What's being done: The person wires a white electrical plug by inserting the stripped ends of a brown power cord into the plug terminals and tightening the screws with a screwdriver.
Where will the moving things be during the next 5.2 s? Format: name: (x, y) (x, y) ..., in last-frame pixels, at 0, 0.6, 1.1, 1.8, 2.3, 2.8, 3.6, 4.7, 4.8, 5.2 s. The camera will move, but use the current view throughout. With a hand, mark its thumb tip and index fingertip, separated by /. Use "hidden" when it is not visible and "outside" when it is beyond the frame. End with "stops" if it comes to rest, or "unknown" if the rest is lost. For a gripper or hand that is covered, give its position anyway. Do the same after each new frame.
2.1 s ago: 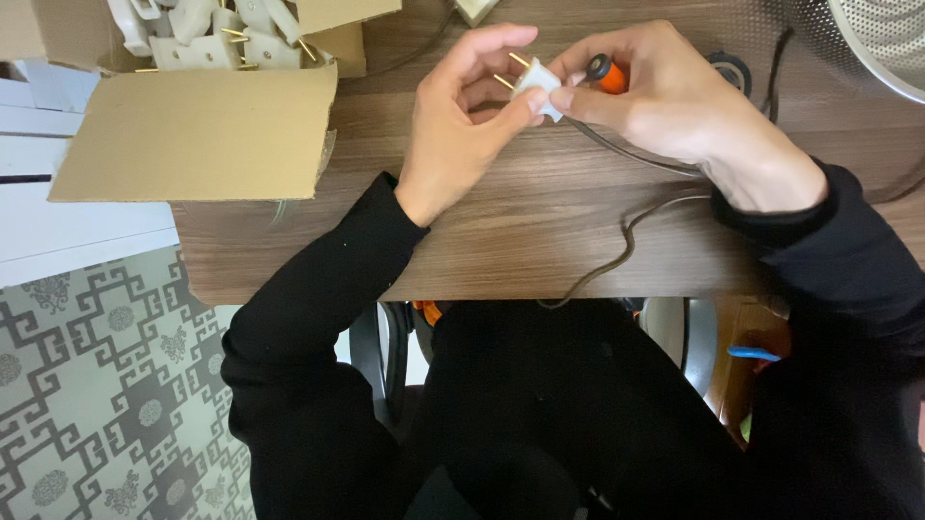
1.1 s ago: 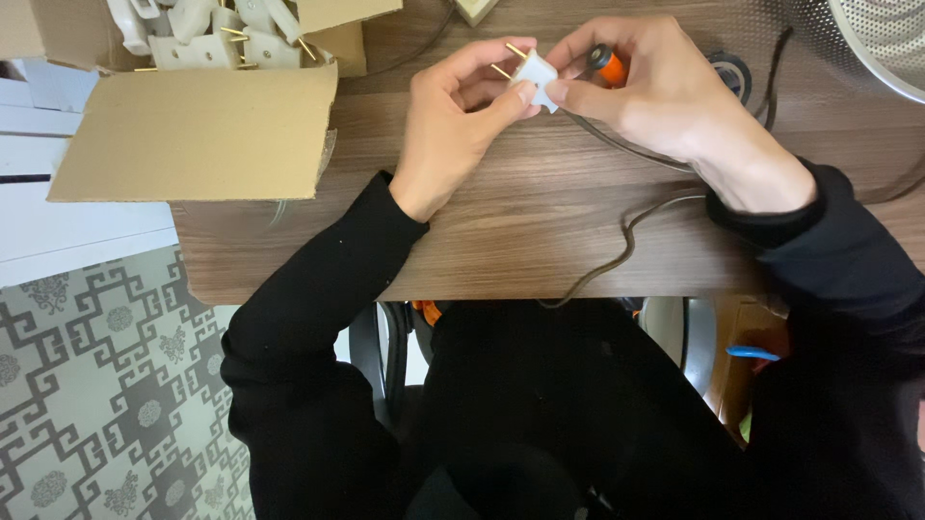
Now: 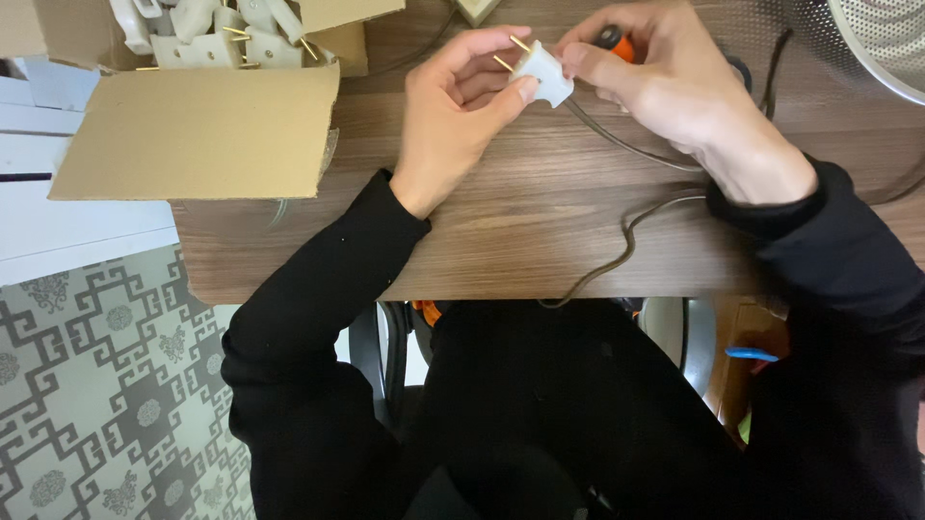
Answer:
white two-pin plug with brown cord: (542, 75) (544, 88) (546, 91) (547, 96) (550, 90) (543, 75) (571, 119) (581, 180) (581, 180) (588, 183)
orange screwdriver with black cap: (624, 55) (626, 74) (623, 77) (615, 94) (625, 82) (635, 73) hidden (750, 120) (747, 119) (718, 137)
left hand: (534, 85)/(530, 39) (537, 100)/(536, 57) (538, 103)/(535, 51) (539, 107)/(534, 42) (541, 102)/(537, 53) (535, 92)/(525, 47) (557, 142)/(558, 132) (583, 204)/(586, 200) (585, 204)/(586, 200) (588, 208)/(594, 203)
right hand: (560, 53)/(558, 66) (553, 79)/(552, 73) (552, 85)/(554, 76) (555, 93)/(552, 97) (551, 79)/(554, 84) (557, 65)/(550, 72) unknown

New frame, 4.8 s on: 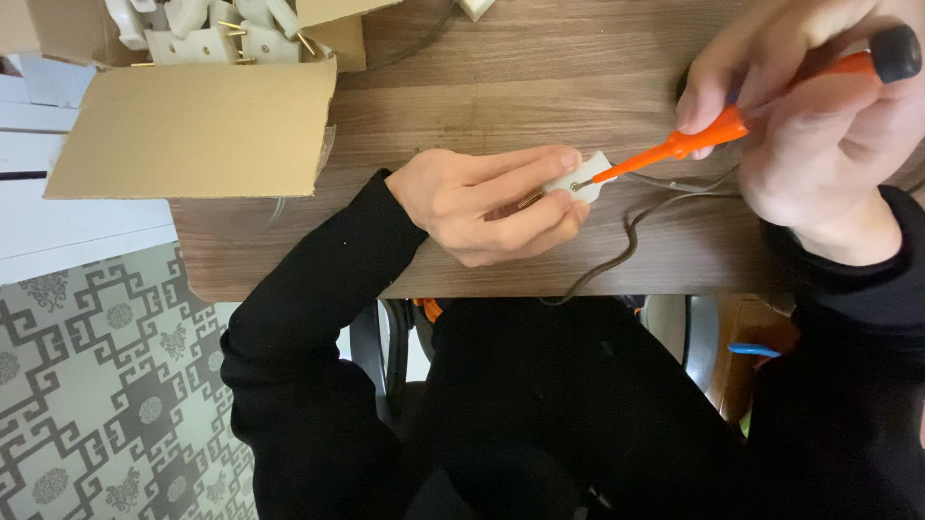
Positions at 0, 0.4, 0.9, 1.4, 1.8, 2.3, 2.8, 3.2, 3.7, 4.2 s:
white two-pin plug with brown cord: (580, 179) (587, 182) (592, 157) (557, 139) (557, 131) (552, 143) (549, 108) (544, 96) (552, 186) (562, 214)
orange screwdriver with black cap: (749, 118) (719, 136) (700, 48) outside outside outside outside (759, 4) (795, 67) (784, 118)
left hand: (584, 204)/(585, 200) (587, 207)/(592, 203) (578, 167)/(581, 169) (537, 154)/(546, 133) (537, 131)/(545, 107) (514, 125)/(543, 129) (532, 121)/(538, 74) (528, 101)/(539, 65) (539, 175)/(541, 182) (543, 223)/(544, 235)
right hand: (852, 84)/(768, 79) (720, 119)/(714, 108) (682, 27)/(724, 17) outside outside outside/(703, 5) outside outside/(795, 3) outside/(751, 56) outside/(815, 91)

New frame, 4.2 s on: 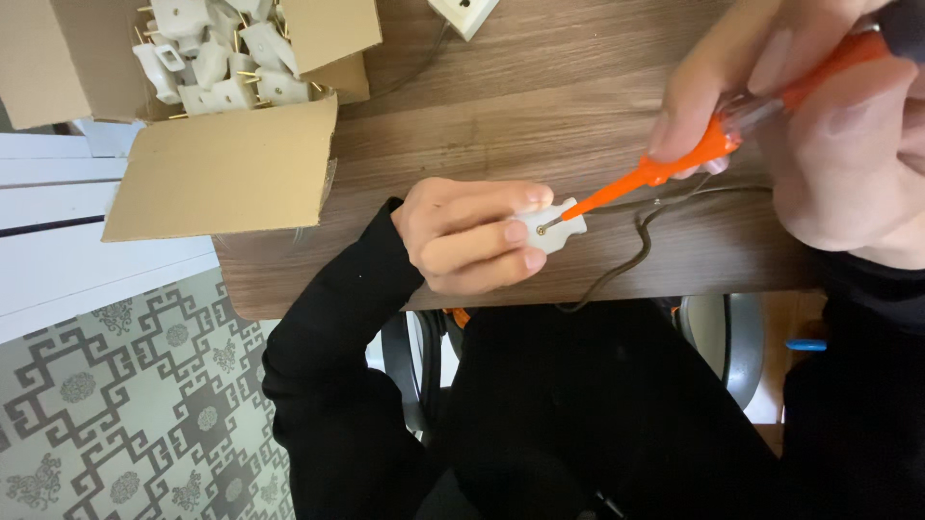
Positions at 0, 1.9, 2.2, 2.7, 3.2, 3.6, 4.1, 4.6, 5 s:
white two-pin plug with brown cord: (549, 225) (565, 110) (565, 110) (564, 106) (574, 117) (576, 122) (566, 94) (570, 110) (568, 100)
orange screwdriver with black cap: (734, 126) outside (733, 34) (731, 1) outside (715, 3) (726, 13) outside outside
left hand: (533, 235)/(530, 248) (554, 120)/(552, 137) (550, 116)/(552, 136) (559, 113)/(550, 129) (559, 128)/(556, 135) (561, 133)/(557, 134) (544, 119)/(541, 114) (547, 110)/(548, 116) (547, 103)/(544, 110)
right hand: (899, 68)/(777, 92) (714, 13)/outside (689, 98)/(736, 15) (728, 5)/outside (757, 2)/outside outside/(676, 51) (666, 22)/(643, 69) (621, 29)/(665, 16) outside/(673, 19)

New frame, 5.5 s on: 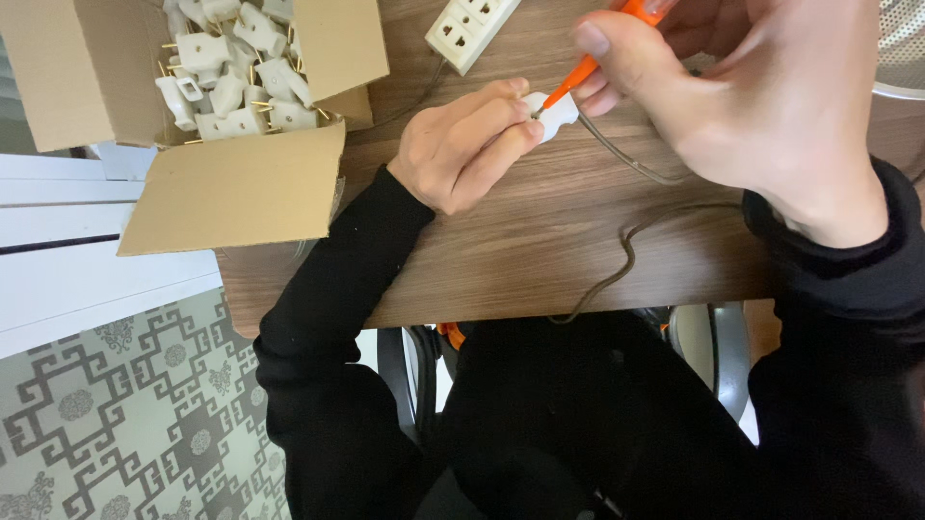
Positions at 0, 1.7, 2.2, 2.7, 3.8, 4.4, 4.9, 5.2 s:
white two-pin plug with brown cord: (546, 114) (535, 61) (541, 40) (520, 42) (510, 21) (522, 26) (513, 22) (523, 27)
orange screwdriver with black cap: (630, 17) (639, 44) (659, 4) (600, 38) (600, 13) (601, 11) outside outside
left hand: (532, 113)/(530, 119) (538, 74)/(518, 42) (522, 50)/(517, 20) (498, 37)/(499, 17) (507, 46)/outside (515, 54)/(505, 17) (504, 42)/outside (515, 48)/outside
right hand: (578, 15)/(627, 43) (547, 80)/(569, 33) (592, 46)/(655, 41) (550, 94)/(536, 70) (556, 35)/(582, 37) (553, 13)/(566, 43) unknown

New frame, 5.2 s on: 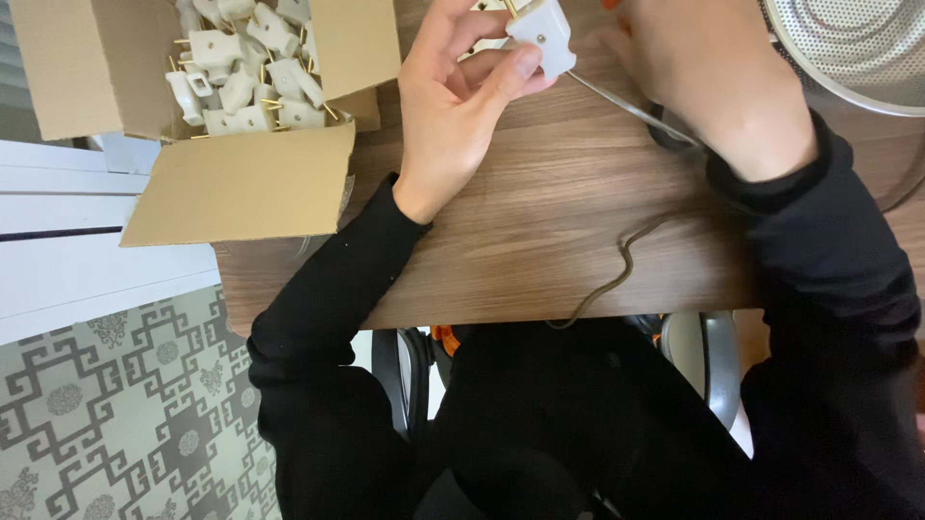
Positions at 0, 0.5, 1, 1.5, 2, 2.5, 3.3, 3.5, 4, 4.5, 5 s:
white two-pin plug with brown cord: (542, 36) (541, 16) outside outside outside outside outside outside outside outside outside
orange screwdriver with black cap: (616, 3) (608, 39) (600, 45) (596, 41) (664, 58) stops
left hand: (534, 55)/outside (542, 52)/outside (537, 8)/outside (535, 11)/outside outside outside outside outside outside outside outside
right hand: (604, 32)/(645, 45) (620, 64)/(632, 54) (614, 44)/(608, 56) (619, 50)/(616, 55) outside outside outside outside outside outside outside

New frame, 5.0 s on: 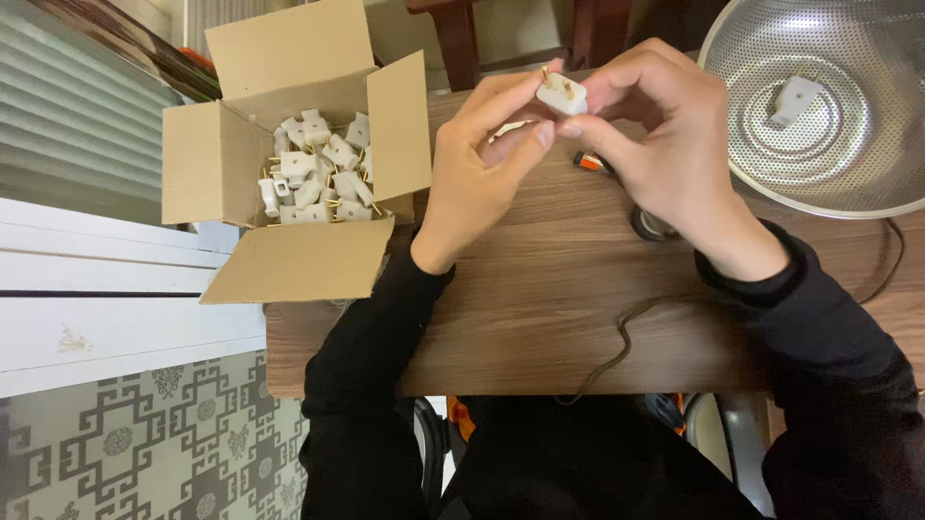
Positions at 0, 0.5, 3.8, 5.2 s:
white two-pin plug with brown cord: (562, 95) (547, 93) hidden (489, 131)
left hand: (550, 129)/(554, 75) (526, 104)/(538, 55) (537, 259)/(526, 259) (512, 248)/(514, 222)
right hand: (553, 120)/(582, 99) (559, 116)/(586, 82) (511, 104)/(512, 112) (531, 241)/(523, 206)

